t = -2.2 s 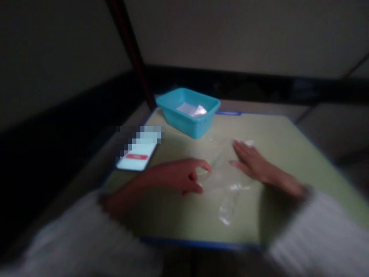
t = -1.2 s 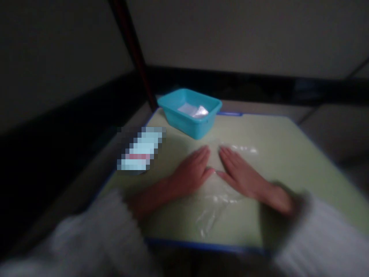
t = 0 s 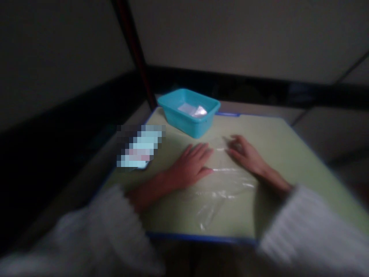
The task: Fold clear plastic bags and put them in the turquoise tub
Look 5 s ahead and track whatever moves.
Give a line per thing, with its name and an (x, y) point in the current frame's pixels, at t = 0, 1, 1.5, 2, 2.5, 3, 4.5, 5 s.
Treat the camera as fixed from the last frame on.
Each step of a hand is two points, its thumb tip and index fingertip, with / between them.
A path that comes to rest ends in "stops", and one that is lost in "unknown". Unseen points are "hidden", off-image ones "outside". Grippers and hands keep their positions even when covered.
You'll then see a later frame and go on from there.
clear plastic bag: (221, 177) (220, 177) (221, 178) (220, 180) (218, 184) (216, 178) (219, 174) (215, 172)
left hand: (211, 171)/(213, 152) (214, 157)/(216, 147) (214, 168)/(217, 162) (212, 167)/(216, 145) (219, 174)/(220, 163) (211, 171)/(204, 150) (207, 161)/(206, 144) (206, 153)/(209, 154)
right hand: (230, 150)/(230, 139) (228, 157)/(220, 155) (231, 153)/(229, 144) (233, 164)/(219, 153) (235, 169)/(224, 165) (224, 180)/(220, 151) (242, 175)/(234, 154) (226, 196)/(221, 189)

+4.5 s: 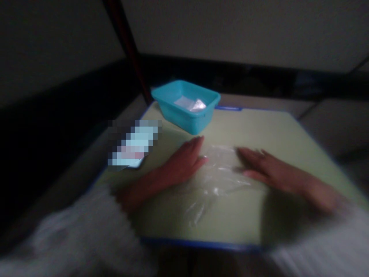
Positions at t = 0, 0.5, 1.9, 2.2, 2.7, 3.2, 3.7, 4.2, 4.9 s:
clear plastic bag: (219, 173) (214, 171) (222, 167) (215, 166) (215, 181) (219, 189) (225, 185) (226, 178) (224, 177)
left hand: (206, 159)/(205, 140) (205, 151)/(208, 152) (221, 183)/(221, 158) (193, 149)/(194, 136) (204, 160)/(210, 144) (193, 144)/(196, 132) (201, 154)/(208, 144) (223, 210)/(240, 189) (224, 242)/(246, 206)
right hand: (243, 175)/(235, 151) (226, 199)/(221, 190) (232, 171)/(226, 169) (237, 183)/(226, 178) (220, 263)/(194, 226) (220, 163)/(211, 151) (240, 157)/(229, 143) (238, 151)/(229, 139) (232, 157)/(224, 141)

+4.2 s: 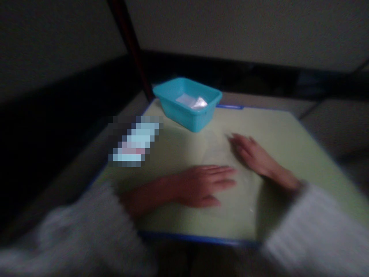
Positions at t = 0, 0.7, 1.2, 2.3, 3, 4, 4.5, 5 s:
clear plastic bag: (226, 175) (224, 175) (223, 175) (222, 176) (226, 156) (225, 152) (226, 148) (225, 148)
left hand: (223, 206)/(240, 187) (223, 237)/(245, 203) (227, 243)/(244, 206) (211, 161)/(214, 167) (212, 162)/(211, 166) (210, 145)/(206, 147) (205, 151)/(205, 154) (206, 149)/(206, 143)
right hand: (238, 149)/(230, 137) (232, 155)/(224, 140) (238, 154)/(230, 145) (244, 218)/(242, 226) (247, 153)/(242, 158) (242, 155)/(247, 160) (243, 148)/(248, 152) (244, 148)/(252, 141)

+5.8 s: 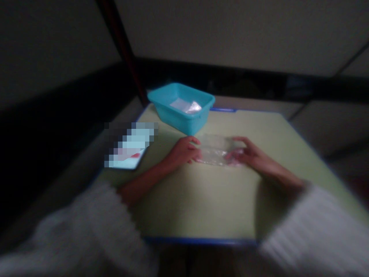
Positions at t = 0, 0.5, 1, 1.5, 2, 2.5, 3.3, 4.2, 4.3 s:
left hand: (200, 153)/(201, 147) (201, 152)/(201, 147) (201, 152)/(201, 147) (201, 151)/(200, 144) (202, 153)/(200, 143) (199, 155)/(199, 147) (213, 184)/(214, 157) (194, 175)/(203, 152) (194, 174)/(203, 153)
right hand: (235, 157)/(233, 141) (239, 150)/(243, 136) (236, 140)/(241, 127) (237, 140)/(245, 126) (240, 143)/(242, 128) (238, 148)/(236, 135) (224, 187)/(222, 154) (244, 175)/(243, 176) (243, 175)/(243, 178)

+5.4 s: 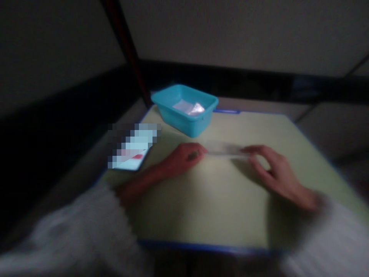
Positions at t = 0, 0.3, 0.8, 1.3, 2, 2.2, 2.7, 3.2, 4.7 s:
clear plastic bag: (225, 151) (229, 168) (224, 174) (216, 177) (220, 177) (219, 176) (219, 176) (220, 169) (221, 159)
left hand: (203, 157)/(202, 160) (206, 155)/(199, 155) (206, 178)/(206, 152) (190, 143)/(187, 132) (212, 184)/(212, 155) (212, 176)/(213, 154) (213, 177)/(218, 175) (214, 177)/(219, 174) (203, 147)/(201, 148)
right hand: (252, 160)/(247, 161) (254, 156)/(261, 160) (241, 155)/(244, 157) (246, 188)/(255, 191) (240, 195)/(232, 153) (241, 197)/(229, 157) (243, 194)/(249, 201) (249, 193)/(243, 195) (238, 158)/(245, 150)

